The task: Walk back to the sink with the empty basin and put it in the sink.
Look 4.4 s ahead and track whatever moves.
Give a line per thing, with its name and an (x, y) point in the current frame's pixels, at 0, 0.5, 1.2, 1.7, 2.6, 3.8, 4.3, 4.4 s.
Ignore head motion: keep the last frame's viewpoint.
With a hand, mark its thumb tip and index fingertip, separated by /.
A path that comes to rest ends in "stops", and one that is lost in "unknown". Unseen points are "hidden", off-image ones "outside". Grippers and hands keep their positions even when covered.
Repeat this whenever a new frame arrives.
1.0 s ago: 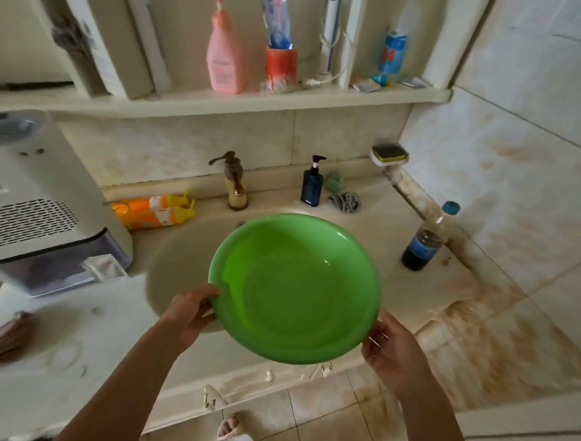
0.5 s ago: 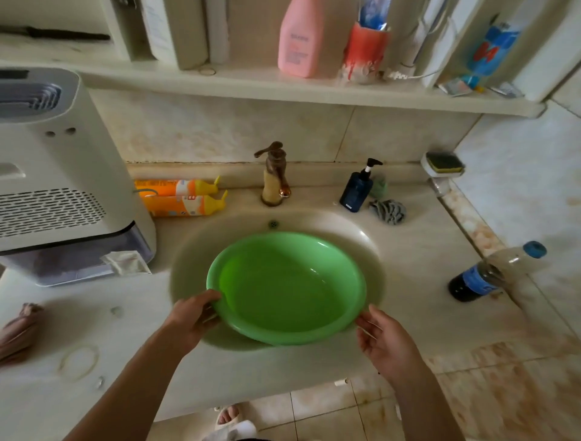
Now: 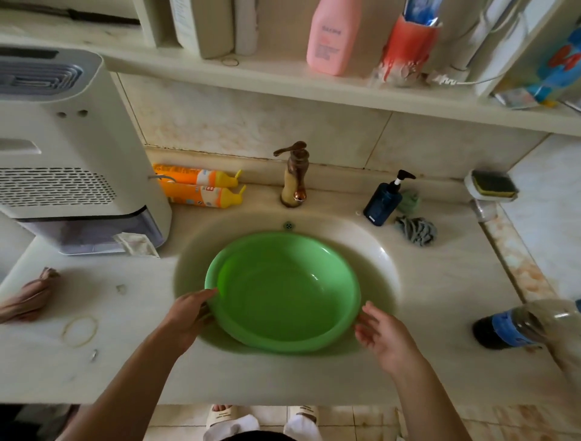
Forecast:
green plastic basin: (282, 291) (286, 286) (286, 280) (286, 281) (285, 290) (289, 284) stops
left hand: (217, 292)/(221, 293) (214, 296)/(215, 280) (218, 284)/(206, 270) (219, 295)/(213, 277) (219, 290)/(217, 288) (221, 298)/(219, 284) stops
right hand: (362, 305)/(357, 307) (361, 293)/(354, 292) (353, 287)/(350, 285) (356, 290)/(355, 290) (358, 300)/(355, 302) (359, 290)/(357, 290) stops

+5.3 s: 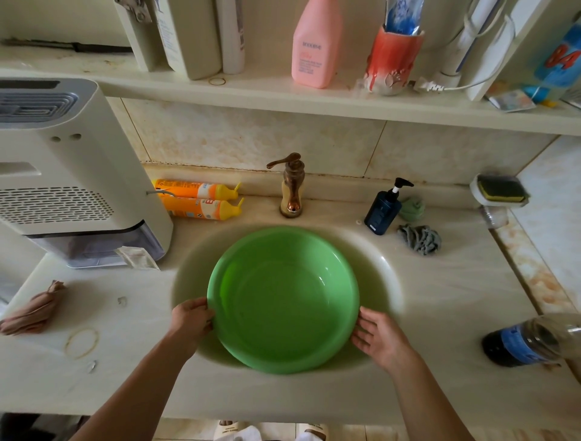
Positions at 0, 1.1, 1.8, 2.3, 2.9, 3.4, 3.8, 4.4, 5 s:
right hand: (355, 310)/(349, 310) (359, 306)/(353, 304) (360, 306)/(354, 305) (362, 300)/(362, 298) (360, 302)/(360, 302) (362, 306)/(362, 305) (362, 301)/(361, 295) (363, 302)/(362, 296) (362, 302)/(363, 300)

